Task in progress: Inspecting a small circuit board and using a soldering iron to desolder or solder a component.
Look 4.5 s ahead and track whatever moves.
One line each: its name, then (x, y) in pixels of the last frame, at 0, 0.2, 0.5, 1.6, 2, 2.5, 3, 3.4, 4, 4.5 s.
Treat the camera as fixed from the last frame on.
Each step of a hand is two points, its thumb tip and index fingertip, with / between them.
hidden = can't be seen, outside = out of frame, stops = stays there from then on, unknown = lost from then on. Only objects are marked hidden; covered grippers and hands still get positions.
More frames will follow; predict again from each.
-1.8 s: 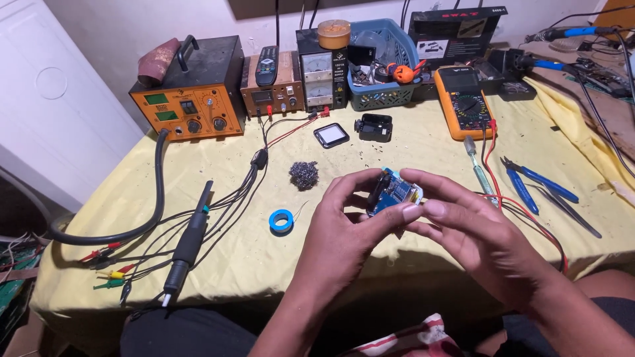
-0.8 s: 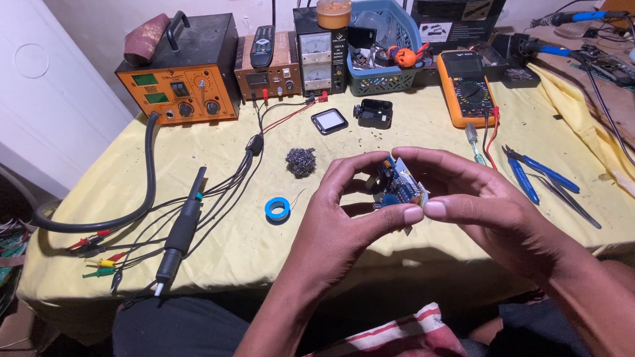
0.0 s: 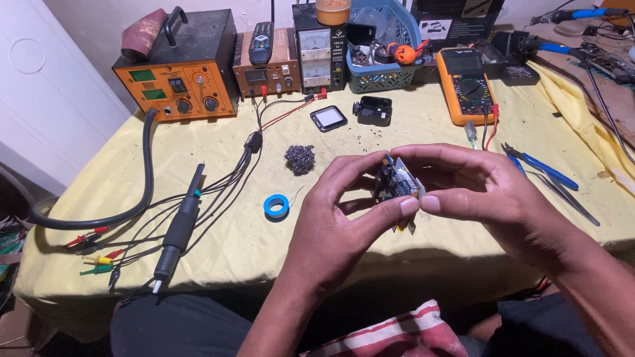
small blue circuit board assembly: (399, 184) (398, 184) (400, 184) (401, 186) (402, 187) (395, 186) (384, 190) (378, 197) stops
left hand: (413, 202)/(400, 155) (413, 202)/(400, 155) (413, 203)/(396, 156) (413, 207)/(394, 161) (417, 208)/(396, 159) (418, 204)/(386, 157) (408, 203)/(383, 157) (406, 210)/(378, 169) (405, 206)/(379, 170) (403, 206)/(379, 158)
right hand: (424, 201)/(392, 156) (423, 202)/(391, 155) (424, 204)/(392, 156) (426, 211)/(397, 158) (428, 209)/(395, 157) (430, 208)/(393, 160) (418, 212)/(392, 170) (409, 218)/(389, 179) (411, 218)/(391, 179) (409, 224)/(390, 181)

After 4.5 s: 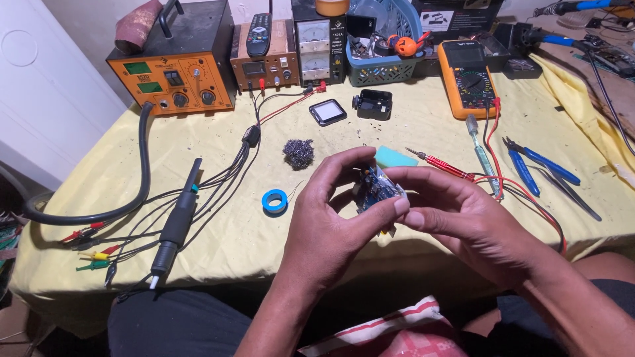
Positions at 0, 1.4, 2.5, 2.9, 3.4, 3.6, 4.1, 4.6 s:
small blue circuit board assembly: (378, 191) (392, 194) (393, 188) (393, 191) (389, 195) stops
left hand: (402, 201)/(377, 152) (417, 203)/(403, 177) (418, 200)/(389, 137) (414, 204)/(391, 141) (407, 206)/(386, 157) stops
right hand: (407, 219)/(388, 175) (411, 216)/(395, 180) (426, 219)/(396, 170) (428, 206)/(399, 168) (419, 206)/(393, 173) stops

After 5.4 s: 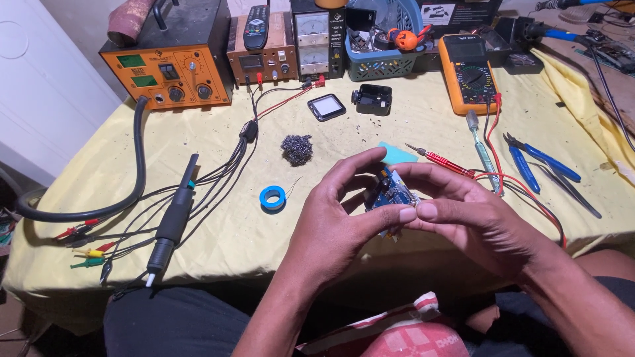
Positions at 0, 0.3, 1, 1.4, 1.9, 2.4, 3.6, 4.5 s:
small blue circuit board assembly: (390, 194) (391, 195) (383, 200) (369, 195) (357, 202) (353, 206) (354, 209) (357, 211)
left hand: (410, 209)/(388, 152) (411, 210)/(390, 155) (409, 212)/(387, 149) (389, 207)/(376, 146) (374, 214)/(364, 164) (366, 218)/(357, 171) (367, 213)/(355, 200) (367, 214)/(351, 207)
right hand: (421, 211)/(394, 171) (422, 213)/(395, 173) (420, 216)/(391, 176) (405, 208)/(382, 172) (410, 209)/(389, 187) (409, 213)/(392, 196) (400, 220)/(386, 205) (402, 221)/(387, 204)

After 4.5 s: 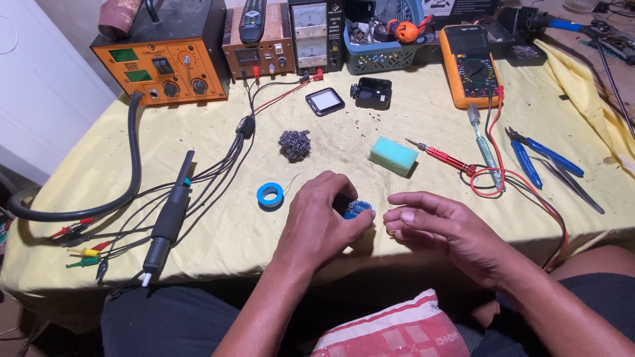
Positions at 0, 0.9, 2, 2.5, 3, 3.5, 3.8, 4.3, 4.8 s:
blue-handled soldering iron: (559, 24) (559, 24) hidden hidden (580, 113) (488, 187) (479, 190) stops
left hand: (365, 211)/(349, 205) (366, 207)/(351, 203) (369, 199)/(356, 196) (364, 210)/(352, 205) stops
right hand: (401, 218)/(386, 201) (443, 172)/(420, 156) unknown

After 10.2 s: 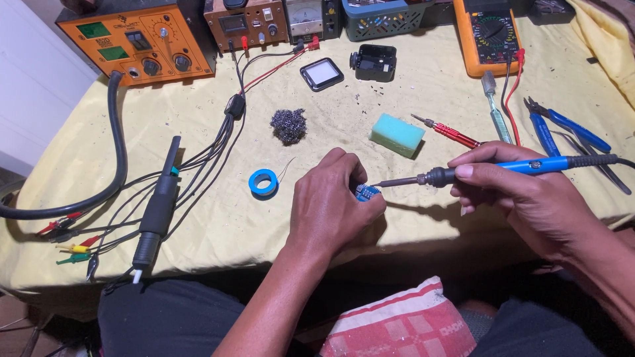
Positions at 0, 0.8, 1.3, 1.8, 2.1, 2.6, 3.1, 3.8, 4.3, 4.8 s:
right hand: (459, 171)/(454, 169) (461, 179)/(453, 169) (461, 179)/(454, 170) (461, 178)/(454, 170) (460, 179)/(454, 170) (462, 181)/(454, 172) (471, 176)/(463, 169) (464, 178)/(457, 171) stops

